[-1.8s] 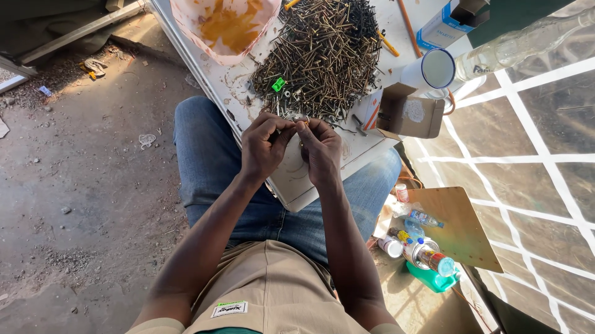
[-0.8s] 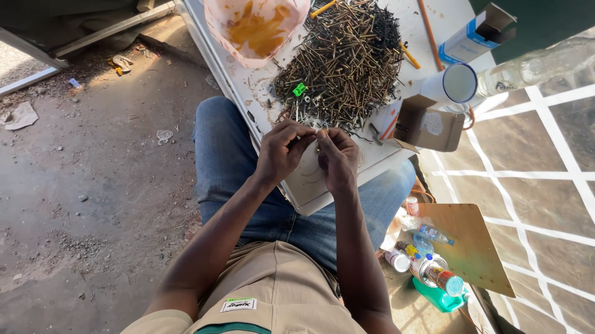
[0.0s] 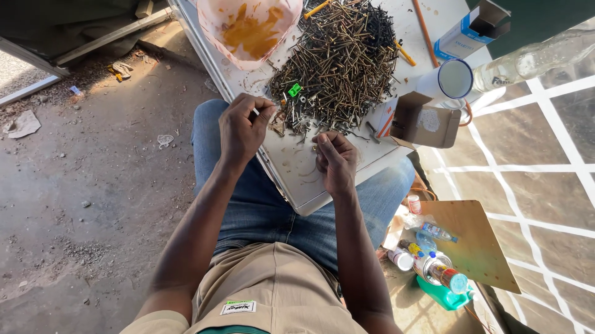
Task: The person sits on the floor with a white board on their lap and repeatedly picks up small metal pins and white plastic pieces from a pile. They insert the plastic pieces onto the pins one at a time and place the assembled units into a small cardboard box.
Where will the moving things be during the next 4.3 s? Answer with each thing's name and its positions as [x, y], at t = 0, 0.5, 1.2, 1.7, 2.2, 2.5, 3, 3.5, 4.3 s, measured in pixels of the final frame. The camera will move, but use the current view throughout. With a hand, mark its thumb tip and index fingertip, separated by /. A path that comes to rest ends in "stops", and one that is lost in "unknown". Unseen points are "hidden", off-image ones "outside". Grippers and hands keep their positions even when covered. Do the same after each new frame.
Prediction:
small metal pin with orange tip: [278, 106] [315, 130] [278, 112] [281, 115] [276, 122] [288, 126] [288, 124] [290, 123] [318, 129]
left hand: [274, 105]/[271, 105] [306, 126]/[305, 127] [271, 115]/[268, 113] [272, 118]/[272, 118] [270, 119]/[268, 121] [282, 123]/[280, 125] [283, 125]/[280, 126] [284, 123]/[282, 125] [311, 130]/[308, 129]
right hand: [321, 133]/[315, 138] [313, 134]/[311, 136] [338, 127]/[328, 121] [333, 131]/[329, 124] [336, 132]/[327, 134] [336, 132]/[328, 134] [337, 132]/[328, 135] [336, 133]/[328, 135] [321, 130]/[315, 133]

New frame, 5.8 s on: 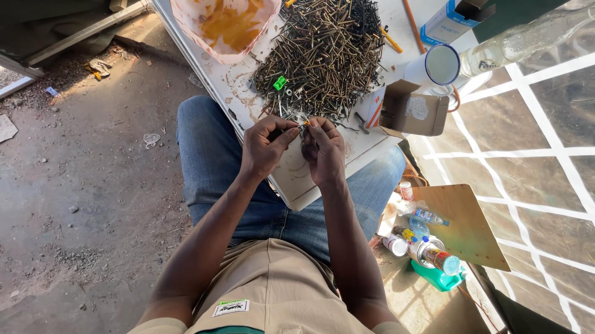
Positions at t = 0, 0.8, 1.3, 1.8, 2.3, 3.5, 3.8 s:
small metal pin with orange tip: [303, 124] [303, 124] [302, 124] [285, 123] [308, 137] [308, 130] [302, 123]
left hand: [298, 127]/[297, 125] [297, 126]/[294, 124] [297, 126]/[293, 125] [282, 126]/[279, 125] [300, 139]/[301, 138] [305, 131]/[304, 129] [297, 123]/[296, 122]
right hand: [313, 122]/[309, 124] [312, 127]/[310, 126] [307, 127]/[305, 132] [357, 127]/[348, 131] [364, 122]/[349, 130] [310, 131]/[310, 135] [339, 133]/[332, 140]

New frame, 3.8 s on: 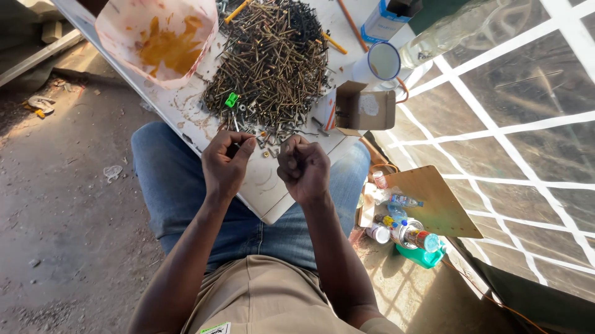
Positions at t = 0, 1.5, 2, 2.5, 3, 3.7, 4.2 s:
blue and white cardboard box: [389, 19] [389, 19] [389, 19] [389, 19] [379, 19] [346, 21] [338, 24]
right hand: [295, 142]/[289, 150] outside outside outside [377, 8]/[385, 12] [354, 7]/[351, 7] [334, 14]/[344, 11]

